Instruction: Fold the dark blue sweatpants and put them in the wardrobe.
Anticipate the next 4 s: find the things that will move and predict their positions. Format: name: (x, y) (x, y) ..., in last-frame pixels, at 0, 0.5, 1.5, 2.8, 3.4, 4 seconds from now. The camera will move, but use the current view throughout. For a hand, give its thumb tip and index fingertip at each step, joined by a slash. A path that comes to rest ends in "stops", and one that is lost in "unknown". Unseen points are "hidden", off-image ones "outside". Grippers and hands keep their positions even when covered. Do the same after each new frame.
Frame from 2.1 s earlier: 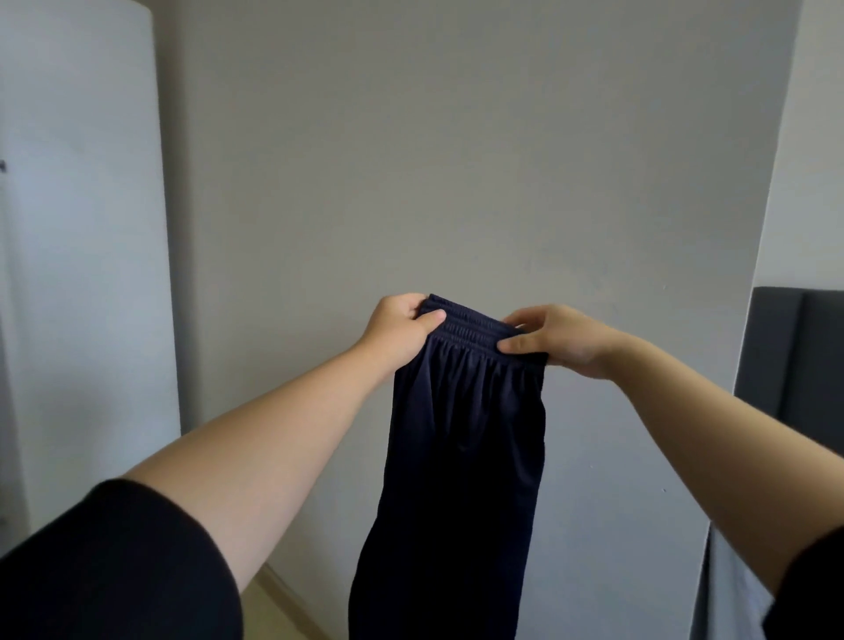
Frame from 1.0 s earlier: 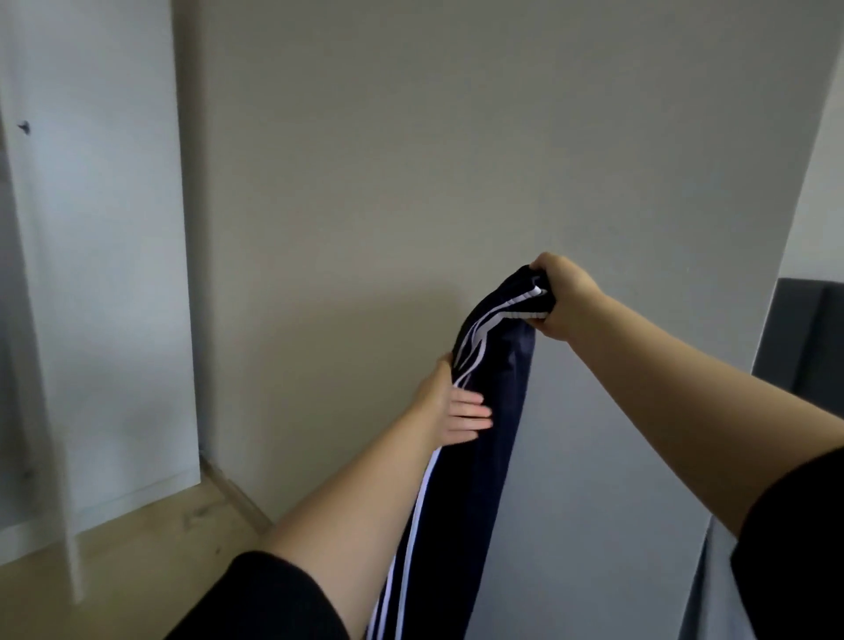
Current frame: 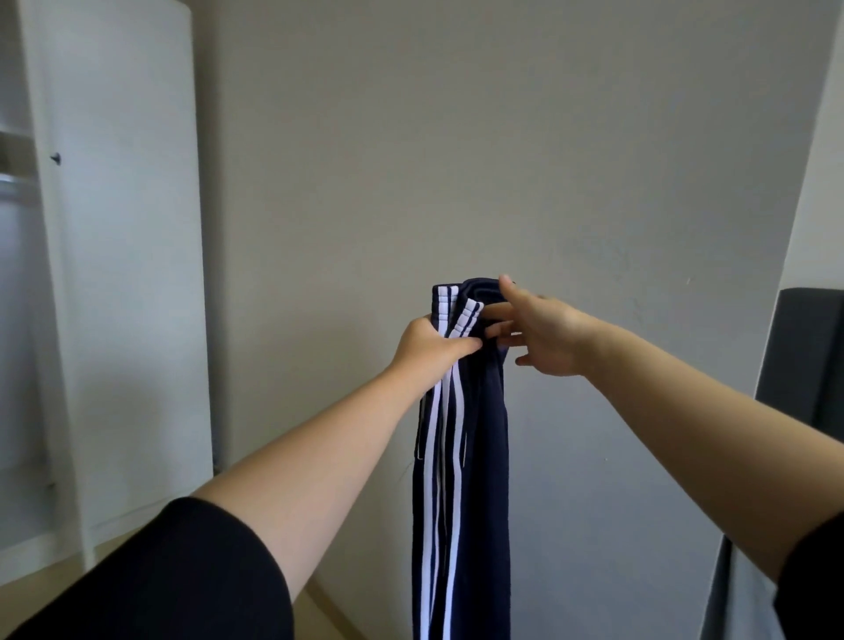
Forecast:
dark blue sweatpants with white stripes: (464, 475) (471, 468) (492, 481) (677, 559) hidden outside
left hand: (478, 338)/(473, 329) (463, 325)/(466, 324) (474, 314)/(458, 309) (563, 405)/(556, 409) unknown
right hand: (496, 281)/(470, 318) (509, 315)/(500, 292) (518, 304)/(531, 313) (709, 406)/(709, 426) unknown

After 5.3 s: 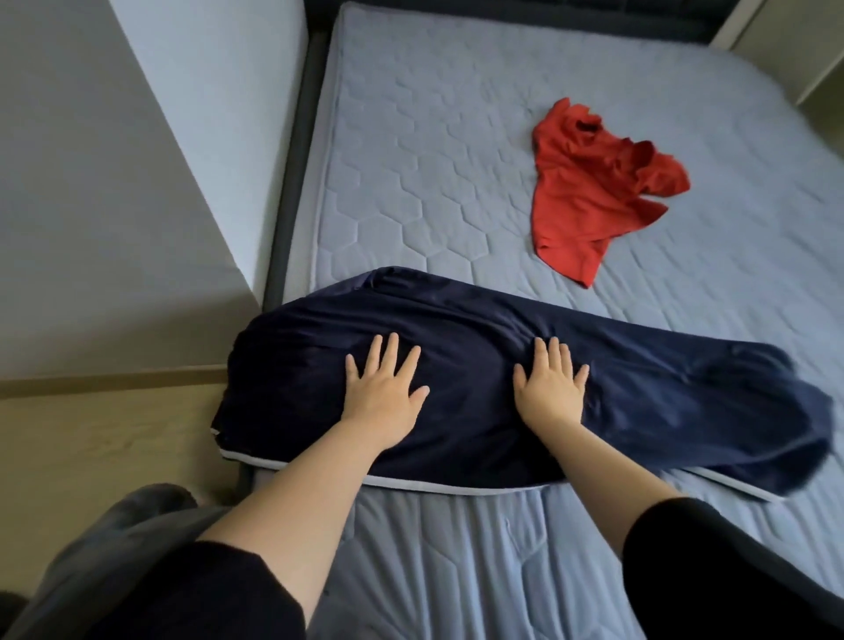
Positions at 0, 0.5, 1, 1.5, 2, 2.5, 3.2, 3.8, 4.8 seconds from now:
dark blue sweatpants with white stripes: (475, 383) (491, 377) (500, 374) (475, 357) (459, 355) (477, 371) (487, 384) (491, 385) (492, 378)
left hand: (423, 382)/(414, 342) (514, 502)/(525, 422) (472, 430)/(485, 414) (400, 358)/(403, 309) (433, 414)/(447, 415) (483, 444)/(512, 433) (539, 461)/(552, 451) (543, 484)/(544, 477) (548, 458)/(552, 424)
right hand: (519, 365)/(542, 339) (702, 447)/(760, 477) (738, 459)/(740, 460) (573, 330)/(588, 315) (610, 390)/(631, 381) (808, 443)/(786, 449) (822, 537)/outside (717, 440)/(740, 409) (659, 407)/(688, 392)

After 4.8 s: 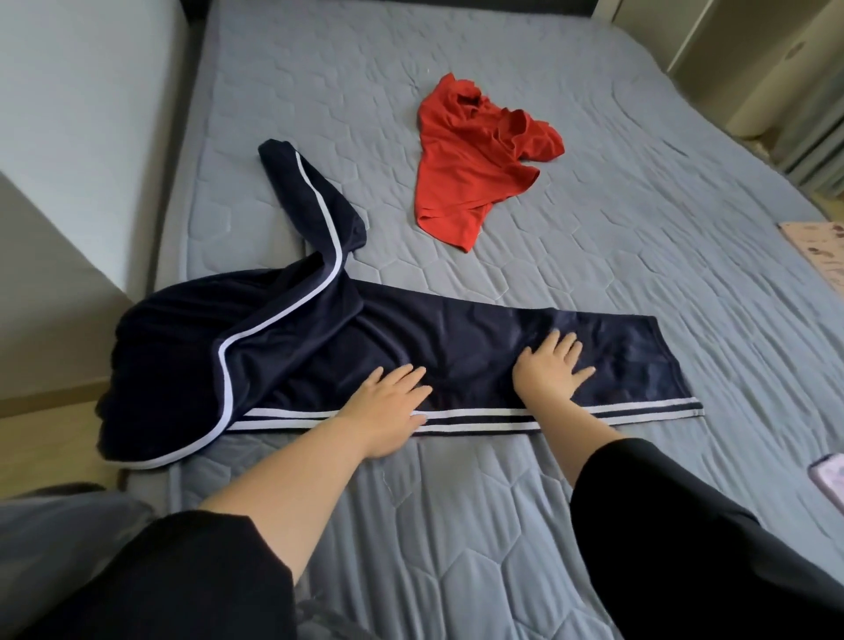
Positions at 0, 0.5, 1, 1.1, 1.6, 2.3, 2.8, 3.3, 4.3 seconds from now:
dark blue sweatpants with white stripes: (376, 346) (355, 354) (334, 336) (330, 334) (367, 350) (391, 345) (396, 360) (390, 365) (365, 354)
left hand: (422, 409)/(430, 379) (276, 338)/(242, 318) (332, 386)/(346, 380) (323, 388)/(346, 379) (339, 402)/(356, 368) (429, 404)/(427, 371) (349, 316)/(355, 285) (348, 290)/(348, 290) (392, 393)/(395, 353)
right hand: (531, 351)/(557, 334) (395, 360)/(407, 327) (333, 284)/(356, 261) (361, 280)/(362, 277) (559, 368)/(569, 371) (656, 404)/(713, 408) (502, 349)/(524, 328) (515, 331)/(521, 326) (658, 391)/(689, 398)

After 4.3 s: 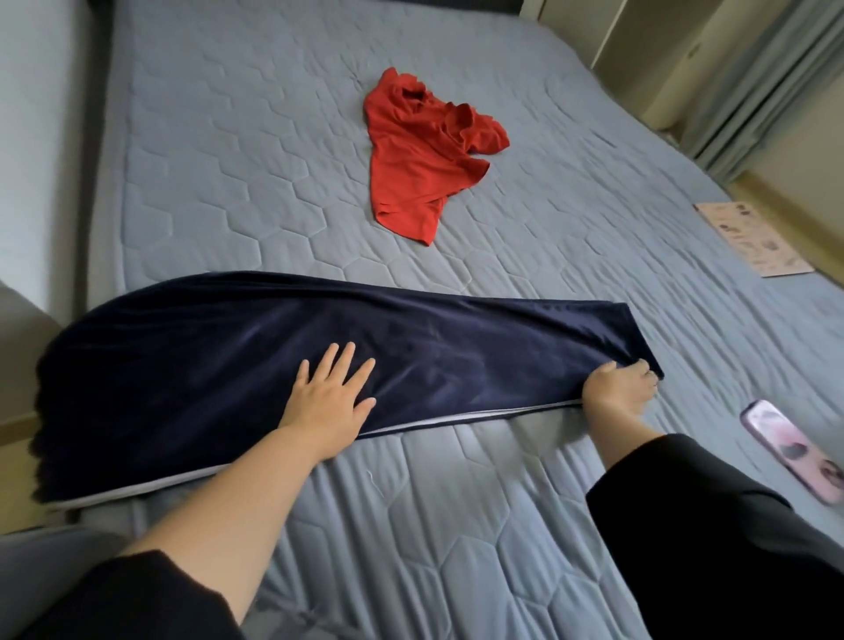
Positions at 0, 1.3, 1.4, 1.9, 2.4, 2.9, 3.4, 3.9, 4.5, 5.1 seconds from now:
dark blue sweatpants with white stripes: (336, 356) (362, 358) (364, 357) (334, 348) (266, 361) (249, 365) (210, 373) (286, 362) (348, 350) (355, 355)
left hand: (371, 394)/(369, 353) (401, 402)/(398, 367) (363, 395)/(362, 360) (199, 363)/(184, 322) (65, 396)/(61, 395) (35, 454)/(95, 462) outside (261, 411)/(251, 363) (197, 365)/(162, 332) (181, 355)/(143, 359)
right hand: (617, 364)/(643, 367) (478, 364)/(496, 342) (415, 356)/(432, 333) (244, 338)/(264, 304) (159, 339)/(185, 303) (176, 346)/(197, 310) (197, 317)/(220, 282) (322, 279)/(293, 314) (318, 313)/(337, 301) (298, 348)/(323, 309)

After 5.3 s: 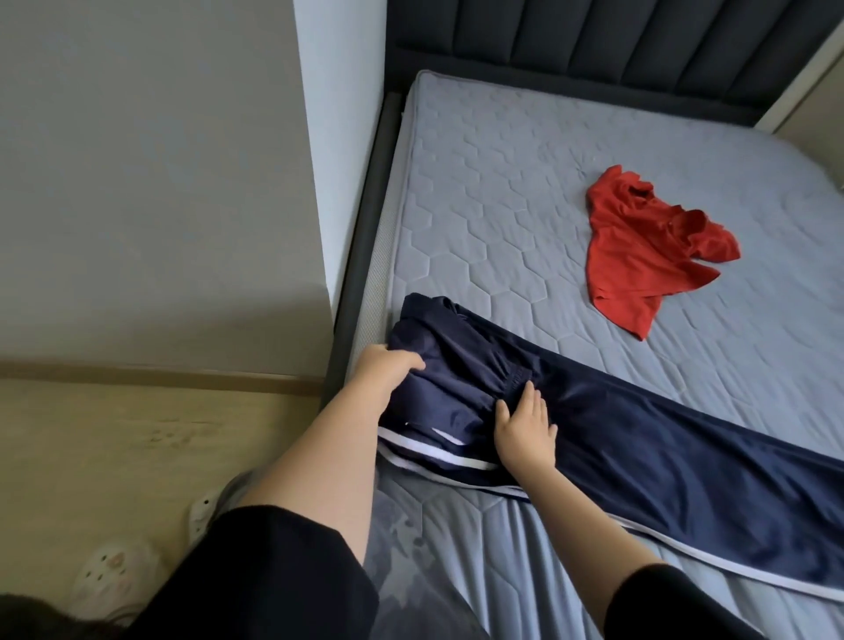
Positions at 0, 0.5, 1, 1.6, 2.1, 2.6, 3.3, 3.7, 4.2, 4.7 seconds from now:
dark blue sweatpants with white stripes: (574, 429) (505, 401) (556, 413) (573, 428) (556, 412) (509, 388) (548, 417) (548, 403) (499, 364) (495, 405)
left hand: (424, 364)/(408, 359) (385, 314)/(376, 298) (435, 359)/(437, 336) (468, 402)/(432, 386) (472, 372)/(471, 369) (509, 357)/(501, 329) (506, 413)/(478, 401) (490, 404)/(471, 392) (417, 358)/(436, 368) (423, 408)/(390, 360)
right hand: (501, 400)/(530, 383) (403, 356)/(408, 353) (548, 384)/(538, 398) (580, 423)/(593, 422) (517, 407)/(535, 395) (528, 385)/(503, 388) (607, 446)/(629, 459) (596, 398)/(595, 391) (542, 390)/(523, 369) (567, 402)/(571, 391)

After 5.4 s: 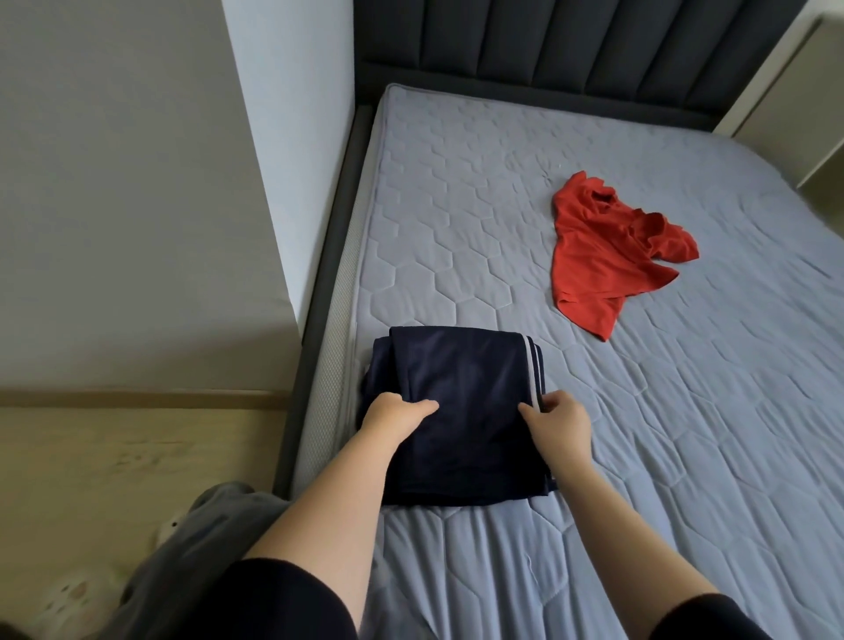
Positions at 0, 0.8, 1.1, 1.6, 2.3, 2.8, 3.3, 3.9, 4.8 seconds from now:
dark blue sweatpants with white stripes: (459, 414) (463, 412) (466, 418) (465, 414) (459, 421) (458, 398) (139, 384) outside hidden
left hand: (435, 402)/(418, 410) (429, 374)/(444, 381) (426, 355)/(451, 359) (416, 376)/(413, 385) (458, 385)/(466, 346) (436, 356)/(438, 287) outside outside unknown
right hand: (521, 403)/(536, 408) (538, 374)/(541, 391) (506, 366)/(497, 385) (524, 389)/(535, 411) (514, 379)/(529, 402) (470, 340)/(492, 340) outside outside unknown

